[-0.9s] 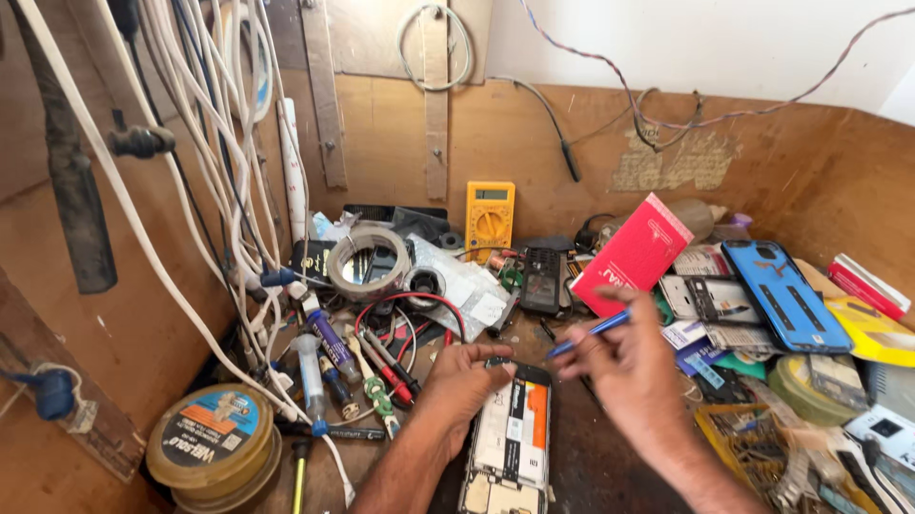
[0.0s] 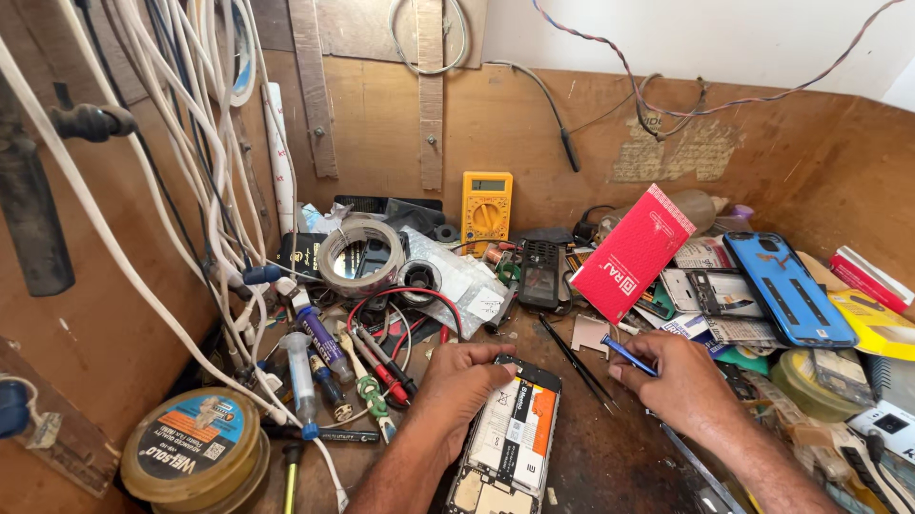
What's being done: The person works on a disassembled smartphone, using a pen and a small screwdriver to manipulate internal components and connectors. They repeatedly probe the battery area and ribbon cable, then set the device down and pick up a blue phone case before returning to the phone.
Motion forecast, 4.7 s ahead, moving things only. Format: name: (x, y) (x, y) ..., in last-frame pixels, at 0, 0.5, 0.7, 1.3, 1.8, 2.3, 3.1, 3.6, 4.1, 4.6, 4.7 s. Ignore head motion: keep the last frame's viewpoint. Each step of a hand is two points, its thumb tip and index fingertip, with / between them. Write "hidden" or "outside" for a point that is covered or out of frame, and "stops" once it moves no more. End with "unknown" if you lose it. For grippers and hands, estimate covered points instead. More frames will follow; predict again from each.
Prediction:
small blue screwdriver: (632, 358) (620, 363) (624, 347) (535, 338) (536, 340) (544, 334) (563, 288) (570, 308) (563, 329) stops
right hand: (609, 371)/(622, 362) (603, 373)/(613, 360) (606, 356)/(619, 348) (524, 351)/(535, 347) (521, 354)/(531, 351) (527, 349)/(520, 342) (559, 306)/(551, 308) (568, 310)/(568, 299) (568, 327)/(574, 299) stops

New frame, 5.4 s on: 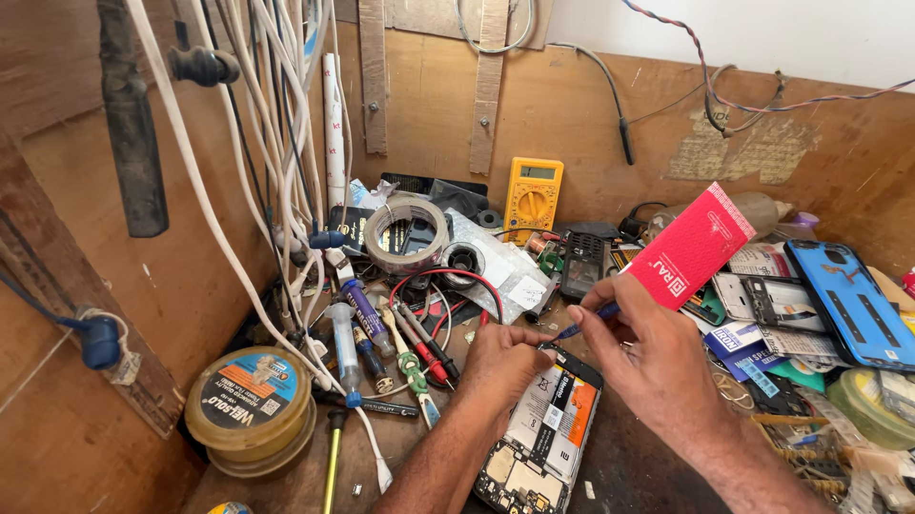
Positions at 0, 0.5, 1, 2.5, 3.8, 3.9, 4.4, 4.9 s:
small blue screwdriver: (589, 320) (577, 309) (578, 306) (566, 311) (622, 298) (658, 292) (677, 330) (675, 359)
right hand: (584, 319)/(594, 305) (562, 314)/(574, 297) (558, 313)/(576, 297) (551, 308)/(566, 295) (624, 300)/(630, 298) (661, 292)/(665, 295) (664, 337)/(675, 352) (643, 375)/(665, 377)

